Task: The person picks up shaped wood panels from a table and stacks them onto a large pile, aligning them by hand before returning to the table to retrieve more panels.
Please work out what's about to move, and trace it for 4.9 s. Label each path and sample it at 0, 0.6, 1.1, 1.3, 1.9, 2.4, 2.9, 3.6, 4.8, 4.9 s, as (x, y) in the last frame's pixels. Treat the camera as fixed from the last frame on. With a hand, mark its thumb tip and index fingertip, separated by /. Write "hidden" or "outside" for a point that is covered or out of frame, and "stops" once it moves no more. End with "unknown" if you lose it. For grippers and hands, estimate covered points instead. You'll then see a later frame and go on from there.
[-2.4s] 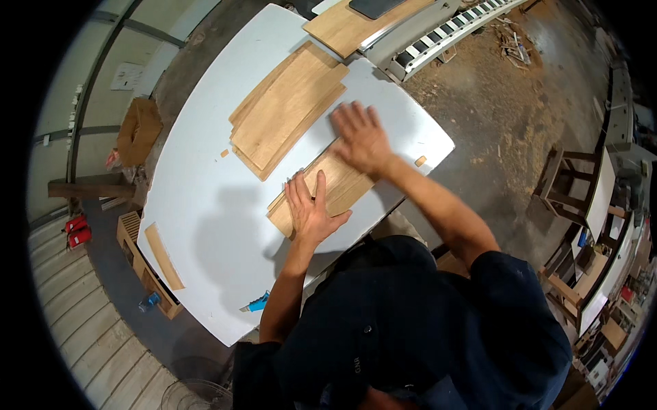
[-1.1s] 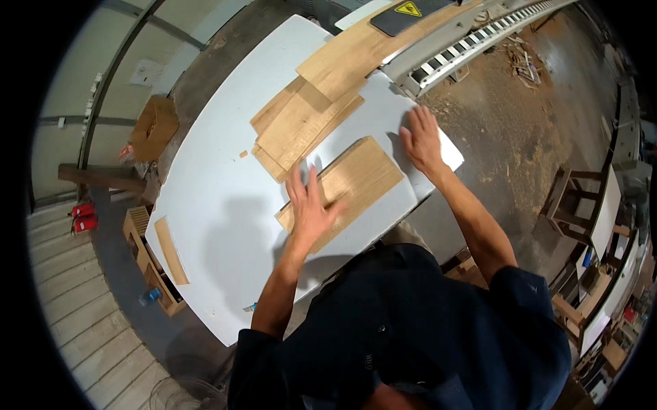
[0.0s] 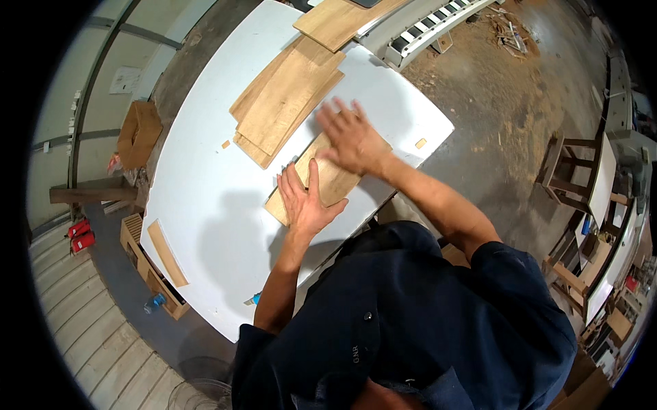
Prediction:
stack of light wood panels: (326, 176) (327, 173) (325, 170) (324, 173) (325, 175) (325, 171) (323, 171) (309, 154) (312, 160) (313, 160)
light wood panel: (287, 94) (288, 94) (337, 159) (328, 170) (328, 175) hidden hidden hidden hidden hidden
light wood panel: hidden hidden (288, 112) (288, 112) (283, 109) (321, 172) hidden hidden hidden hidden
left hand: (342, 201)/(313, 159) (304, 119)/(274, 84) (331, 211)/(302, 167) (331, 212)/(301, 169) (296, 138)/(271, 95) (333, 213)/(310, 169) (282, 207)/(282, 197) (278, 196)/(254, 182) (277, 204)/(264, 186) (277, 204)/(264, 185)
right hand: (319, 150)/(322, 112) (406, 143)/(416, 125) (306, 177)/(302, 137) (334, 112)/(346, 87) (401, 132)/(408, 116) (311, 161)/(311, 120) (341, 134)/(363, 132) (356, 165)/(365, 115) (370, 166)/(370, 125) (372, 171)/(373, 128)

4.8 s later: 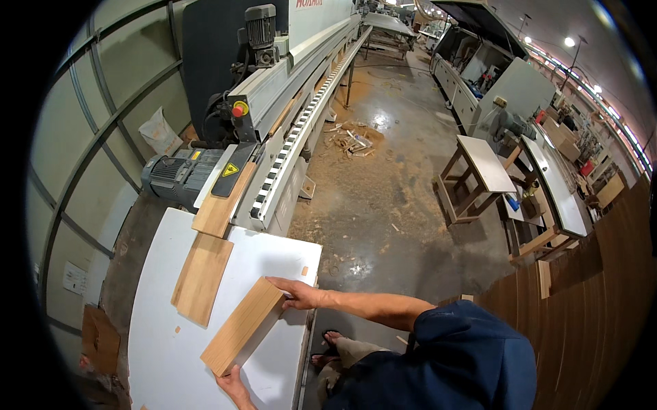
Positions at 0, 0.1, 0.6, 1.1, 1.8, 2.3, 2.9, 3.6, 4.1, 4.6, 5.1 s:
stack of light wood panels: (246, 326) (246, 325) (329, 356) outside hidden hidden hidden hidden hidden hidden hidden
left hand: (237, 369)/(220, 358) (236, 368)/(219, 356) (281, 374)/(276, 354) outside/(366, 408) unknown
right hand: (285, 307)/(266, 278) (288, 309)/(269, 278) (378, 378)/(386, 349) outside unknown

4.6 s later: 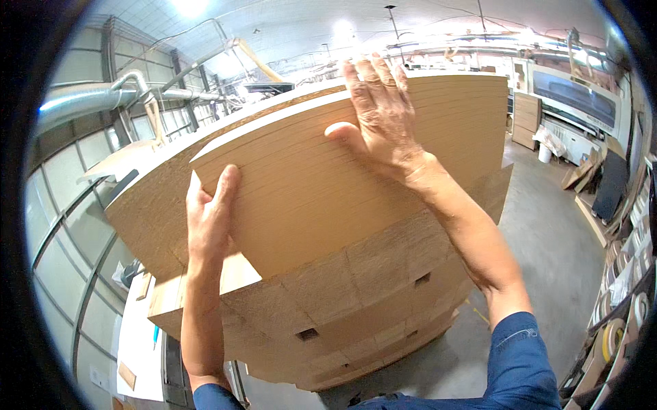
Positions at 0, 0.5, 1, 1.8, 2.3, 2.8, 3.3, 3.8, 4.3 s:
stack of light wood panels: (293, 133) (295, 130) (304, 131) (274, 136) (282, 132) (305, 130) (298, 138) (293, 134) (299, 138)
left hand: (230, 169)/(222, 155) (179, 149)/(200, 130) (166, 180)/(195, 132) (157, 200)/(177, 152) (165, 194)/(177, 152) (410, 155)/(382, 87) (389, 177)/(348, 124) (199, 199)/(196, 192) (188, 224)/(208, 207)
right hand: (326, 141)/(346, 65) (324, 110)/(335, 43) (455, 74)/(459, 34) (503, 67)/(463, 73) (508, 71)/(469, 69) (510, 69)/(471, 70) (505, 76)/(468, 78) (503, 84)/(470, 85) (500, 95)/(470, 92)

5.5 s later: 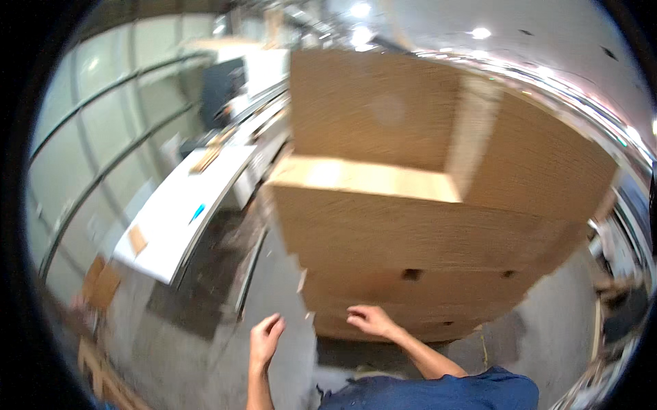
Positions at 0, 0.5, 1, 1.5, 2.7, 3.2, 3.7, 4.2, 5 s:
light wood panel: hidden (206, 153) (206, 153) (206, 157) (349, 26) (533, 91) (547, 103) stops
left hand: (282, 324)/(280, 318) (252, 326)/(250, 325) (226, 215)/(224, 216) (211, 173)/(200, 165) (250, 94)/(301, 44) (490, 80)/(510, 83) (521, 100)/(505, 84) (522, 63)/(495, 50) (452, 112)/(435, 91)
right hand: (349, 320)/(349, 311) (277, 327)/(278, 323) (264, 278)/(268, 276) (286, 286)/(295, 290) (320, 341)/(327, 339) (475, 306)/(488, 294) (569, 178)/(592, 157) (569, 151)/(589, 125) (565, 171)/(582, 157)

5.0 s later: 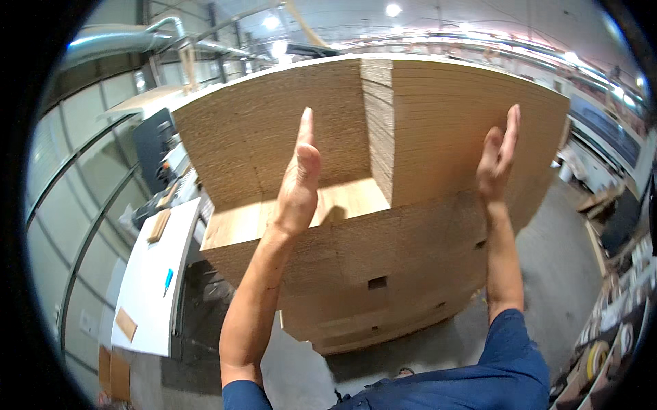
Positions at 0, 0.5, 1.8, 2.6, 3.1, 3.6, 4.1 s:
left hand: (319, 143)/(319, 108) (326, 95)/(321, 64) (504, 141)/(499, 74) (315, 142)/(308, 133) (309, 149)/(304, 143) (300, 70)/(309, 77) (288, 57)/(312, 64)
right hand: (496, 136)/(516, 111) (580, 94)/(561, 91) (565, 87)/(548, 86) (566, 112)/(545, 107) (564, 125)/(541, 117) (569, 94)/(547, 87) (563, 95)/(547, 88)

